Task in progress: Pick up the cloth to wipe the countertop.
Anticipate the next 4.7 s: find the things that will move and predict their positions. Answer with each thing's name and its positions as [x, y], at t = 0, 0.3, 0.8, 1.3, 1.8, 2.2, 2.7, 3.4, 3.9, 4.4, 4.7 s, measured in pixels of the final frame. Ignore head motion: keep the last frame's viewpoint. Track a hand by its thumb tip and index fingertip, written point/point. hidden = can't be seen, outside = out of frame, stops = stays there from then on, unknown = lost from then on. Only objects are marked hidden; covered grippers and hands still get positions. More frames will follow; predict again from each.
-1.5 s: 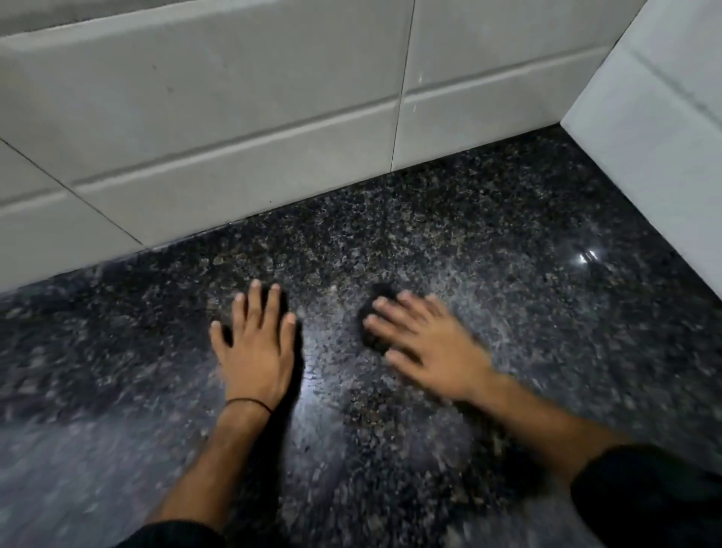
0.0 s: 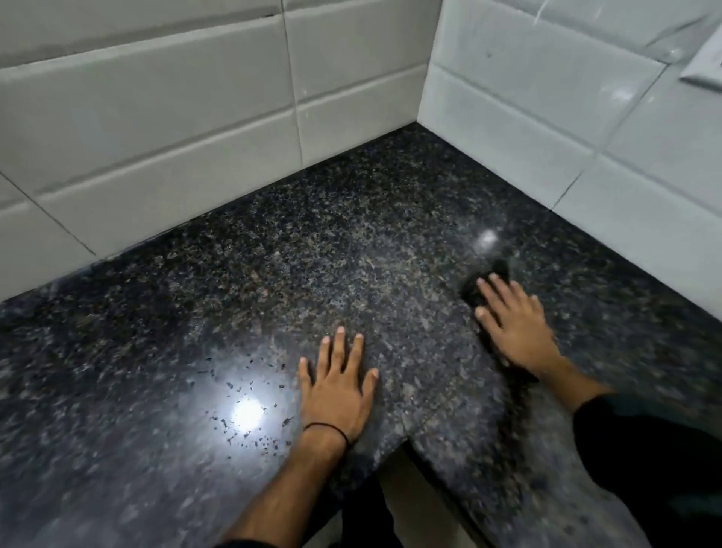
dark checkered cloth: [494, 303] [445, 346] [523, 362] [524, 291] [475, 273] [482, 201] [499, 199] [549, 261] [504, 360] [469, 397] [625, 451]
left hand: [370, 366]/[354, 330] [375, 370]/[356, 333] [379, 373]/[358, 334] [368, 318]/[359, 325] [384, 245]/[377, 228] [381, 240]/[371, 220] [376, 240]/[367, 222] [375, 245]/[367, 226] [424, 331]/[418, 302] [422, 369]/[416, 335] [455, 409]/[452, 373]
right hand: [481, 308]/[483, 283] [425, 365]/[432, 329] [493, 363]/[515, 338] [508, 295]/[513, 272] [471, 286]/[464, 259] [462, 200]/[473, 186] [486, 206]/[486, 190] [533, 267]/[538, 247] [499, 387]/[487, 350] [445, 418]/[455, 376] [600, 454]/[611, 415]

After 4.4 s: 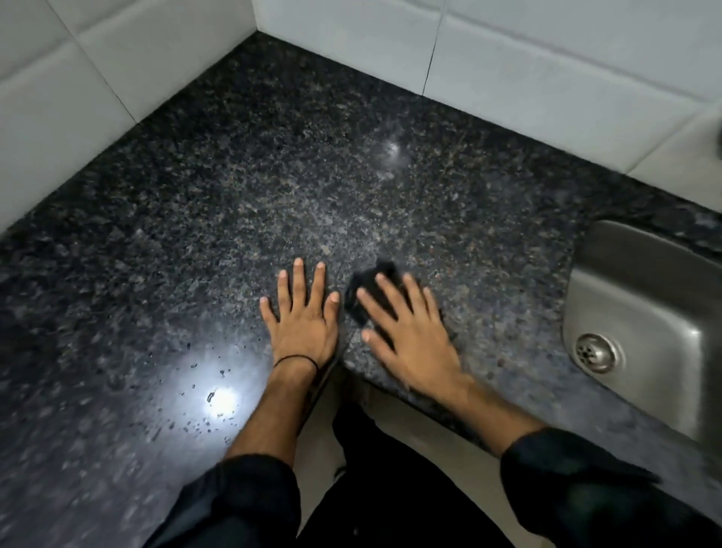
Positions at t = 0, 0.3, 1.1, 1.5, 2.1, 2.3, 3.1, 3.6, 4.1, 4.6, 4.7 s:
dark checkered cloth: [382, 303] [519, 294] [502, 289] [547, 229] [549, 172] [478, 136] [510, 190] [485, 174] [421, 129] [420, 190] [476, 170]
left hand: [332, 295]/[318, 265] [368, 319]/[359, 287] [404, 343]/[401, 318] [397, 280]/[392, 279] [400, 179]/[386, 158] [399, 179]/[385, 157] [401, 177]/[384, 157] [330, 204]/[311, 190] [325, 208]/[305, 191] [318, 213]/[305, 190] [318, 211]/[304, 191]
right hand: [366, 330]/[365, 289] [501, 306]/[505, 271] [475, 299]/[491, 269] [530, 233]/[537, 209] [529, 172]/[544, 155] [456, 134]/[472, 117] [492, 189]/[503, 168] [464, 176]/[473, 154] [408, 140]/[406, 119] [422, 207]/[407, 181] [462, 178]/[462, 154]

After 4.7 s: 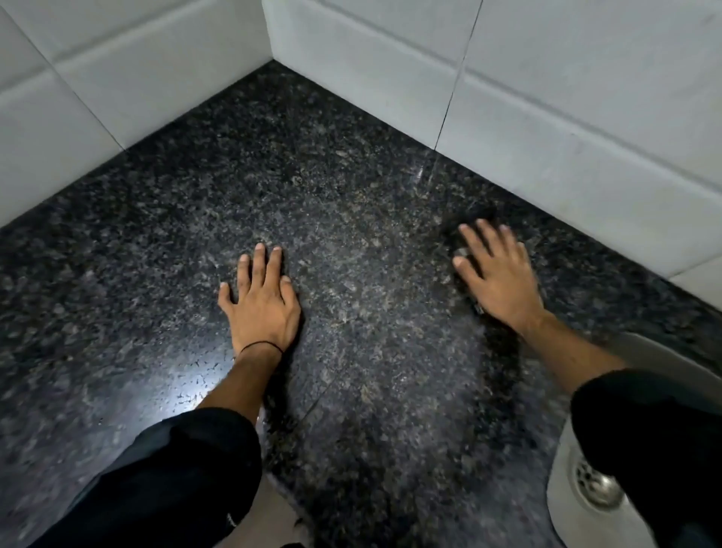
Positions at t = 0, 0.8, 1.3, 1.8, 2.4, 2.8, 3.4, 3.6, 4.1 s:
dark checkered cloth: [478, 251] [450, 384] [447, 367] [342, 265] [382, 226] [469, 296] [378, 490] [534, 443] outside
left hand: [282, 279]/[274, 251] [292, 347]/[295, 319] [302, 321]/[291, 286] [303, 319]/[287, 284] [303, 317]/[287, 281] [295, 316]/[285, 282] [293, 359]/[289, 316] [326, 466]/[330, 412] [329, 498]/[336, 443]
right hand: [458, 260]/[465, 229] [517, 355]/[522, 325] [424, 353]/[424, 315] [312, 266]/[325, 234] [352, 220]/[368, 197] [446, 305]/[444, 276] [364, 544]/[345, 490] [508, 441]/[527, 401] outside

